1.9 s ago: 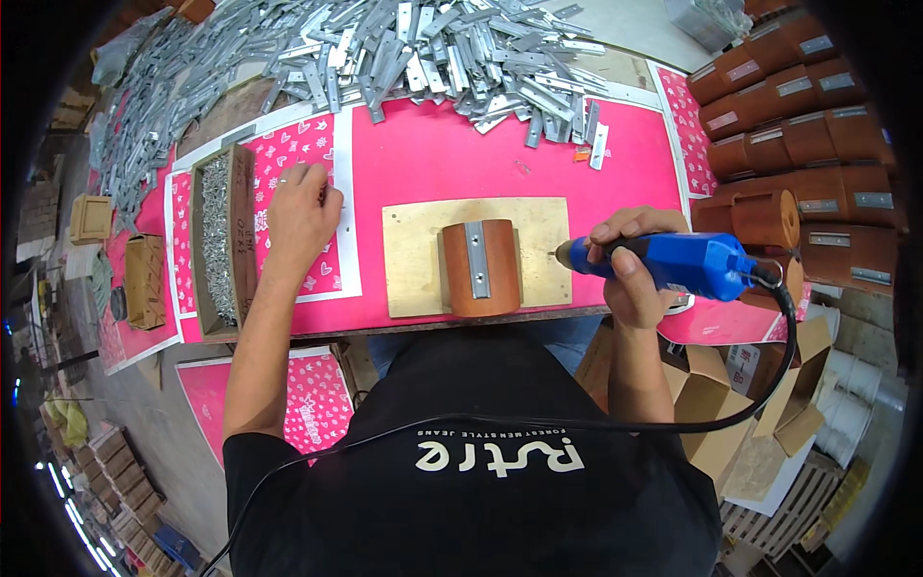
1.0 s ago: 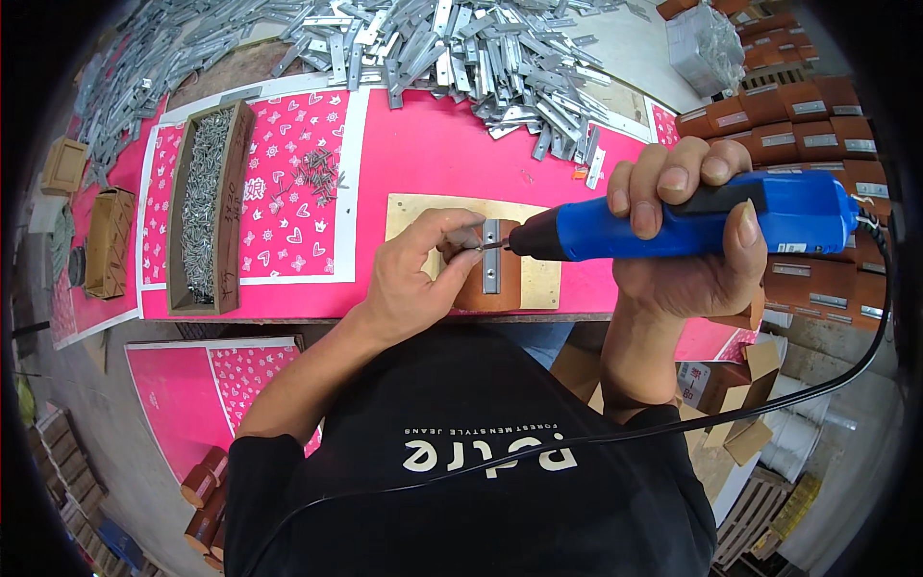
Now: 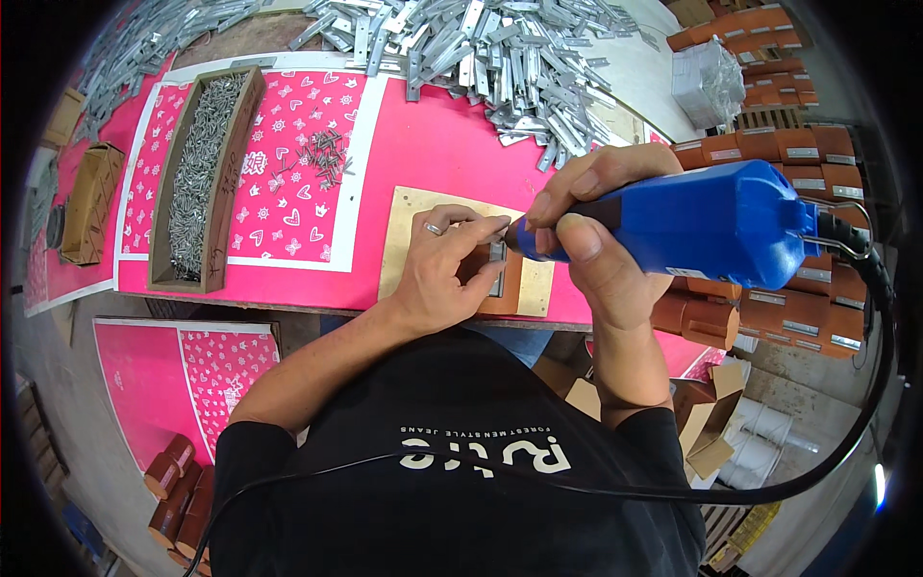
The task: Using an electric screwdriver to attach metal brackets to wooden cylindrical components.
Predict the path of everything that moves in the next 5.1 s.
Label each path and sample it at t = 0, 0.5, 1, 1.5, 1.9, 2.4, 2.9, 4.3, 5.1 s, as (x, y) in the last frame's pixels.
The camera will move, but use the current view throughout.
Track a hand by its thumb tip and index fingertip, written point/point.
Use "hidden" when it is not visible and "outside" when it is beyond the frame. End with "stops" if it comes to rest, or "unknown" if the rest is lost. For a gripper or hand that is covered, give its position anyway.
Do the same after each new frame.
blue electric screwdriver: (666, 225) (648, 224) (711, 286) (715, 297) (705, 281) (688, 266) (693, 273) (642, 280) (707, 301)
left hand: (493, 265)/(505, 221) (495, 265)/(503, 225) (420, 175)/(413, 138) (315, 103)/(306, 98) (477, 279)/(484, 260) (477, 290)/(478, 262) (491, 289)/(497, 255) (500, 299)/(503, 246) (464, 308)/(478, 207)
right hand: (560, 231)/(592, 175) (508, 245)/(556, 182) (711, 377)/(733, 291) (720, 323)/(726, 270) (757, 310)/(752, 252) (751, 275)/(737, 223) (712, 280)/(702, 219) (508, 299)/(550, 234) (710, 349)/(728, 294)

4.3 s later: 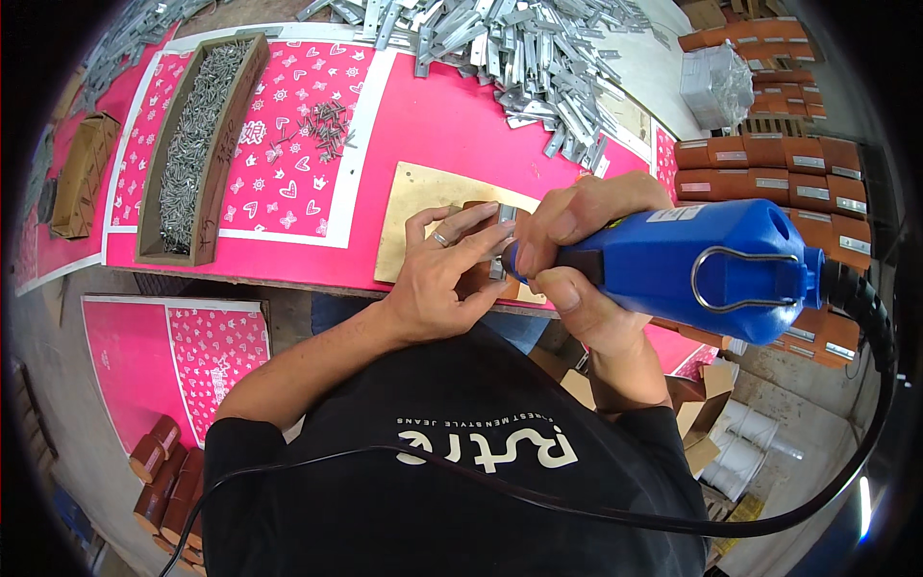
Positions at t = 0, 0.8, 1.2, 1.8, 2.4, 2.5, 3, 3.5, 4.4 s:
blue electric screwdriver: (666, 267) (720, 296) (667, 272) (659, 285) (661, 278) (662, 275) (664, 275) (663, 279) (530, 268)
flat metal bracket: hidden hidden hidden hidden (507, 85) (520, 161) (516, 191) (511, 252) (511, 252)
left hand: (503, 283)/(510, 228) (465, 291)/(486, 187) (479, 297)/(525, 208) (499, 205)/(521, 140) (499, 63)/(492, 56) (521, 123)/(520, 111) (525, 169)/(516, 160) (463, 184)/(474, 156) (366, 138)/(368, 128)
right hand: (526, 279)/(573, 214) (720, 344)/(741, 290) (650, 267)/(660, 242) (611, 271)/(643, 246) (622, 260)/(646, 242) (626, 254)/(649, 237) (630, 253)/(643, 236) (640, 259)/(651, 243) (525, 276)/(565, 243)

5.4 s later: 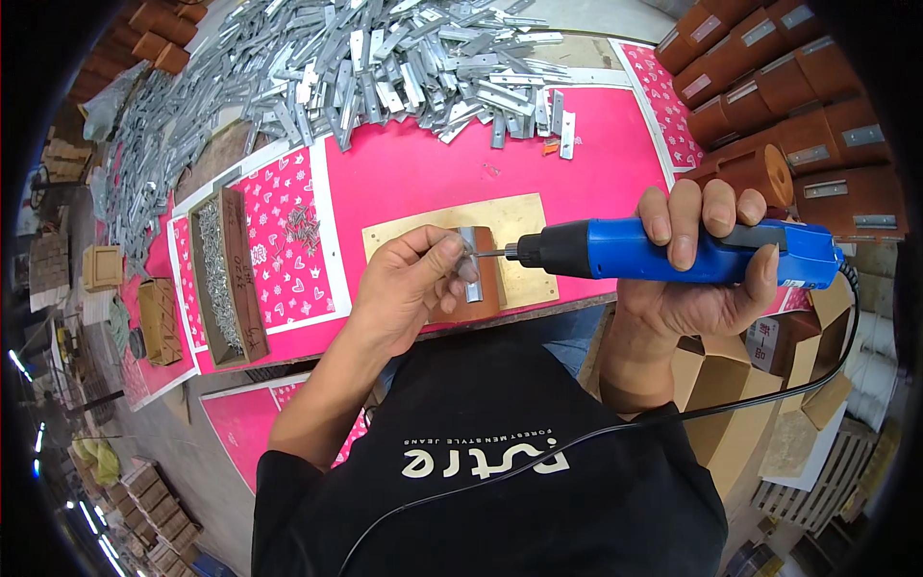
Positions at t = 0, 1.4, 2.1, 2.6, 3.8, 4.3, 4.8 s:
blue electric screwdriver: (678, 251) (650, 231) (619, 229) (590, 243) (645, 251) (655, 240) (639, 223)
small screw: hidden hidden hidden hidden hidden (431, 272) (467, 275)
left hand: (448, 235)/(461, 246) (483, 277)/(481, 239) (483, 270)/(477, 226) (471, 271)/(461, 223) (303, 253)/(298, 249) (420, 279)/(423, 264) (456, 279)/(465, 253)
right hand: (771, 261)/(755, 208) (603, 219)/(621, 161) (534, 240)/(561, 173) (557, 317)/(566, 218) (666, 265)/(662, 199) (736, 234)/(711, 172) (698, 206)/(668, 151)

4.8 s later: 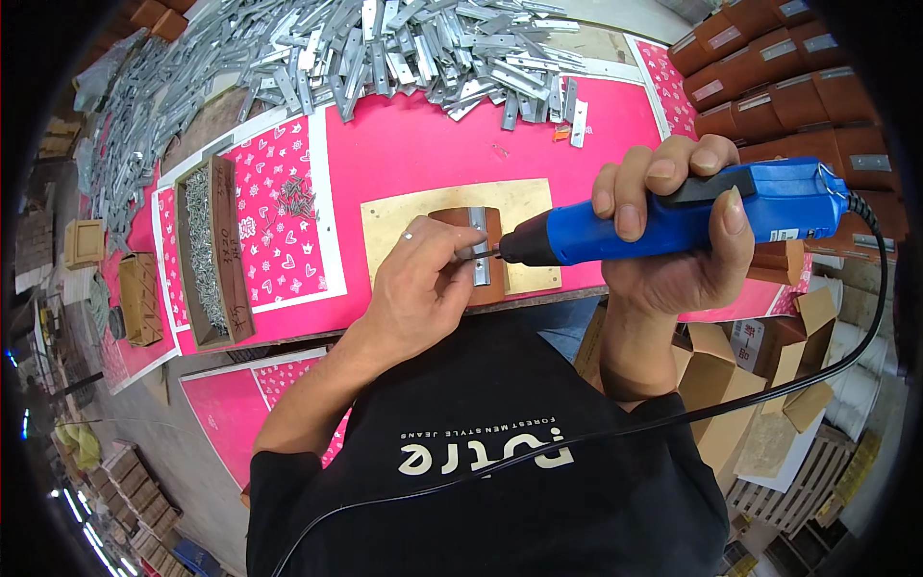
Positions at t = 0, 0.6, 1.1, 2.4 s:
blue electric screwdriver: (675, 218) (688, 236) (665, 246) (701, 283)
left hand: (463, 261)/(476, 233) (474, 270)/(498, 239) (483, 276)/(497, 241) (459, 305)/(439, 198)
right hand: (732, 208)/(710, 152) (681, 240)/(674, 169) (622, 269)/(626, 182) (727, 342)/(733, 274)

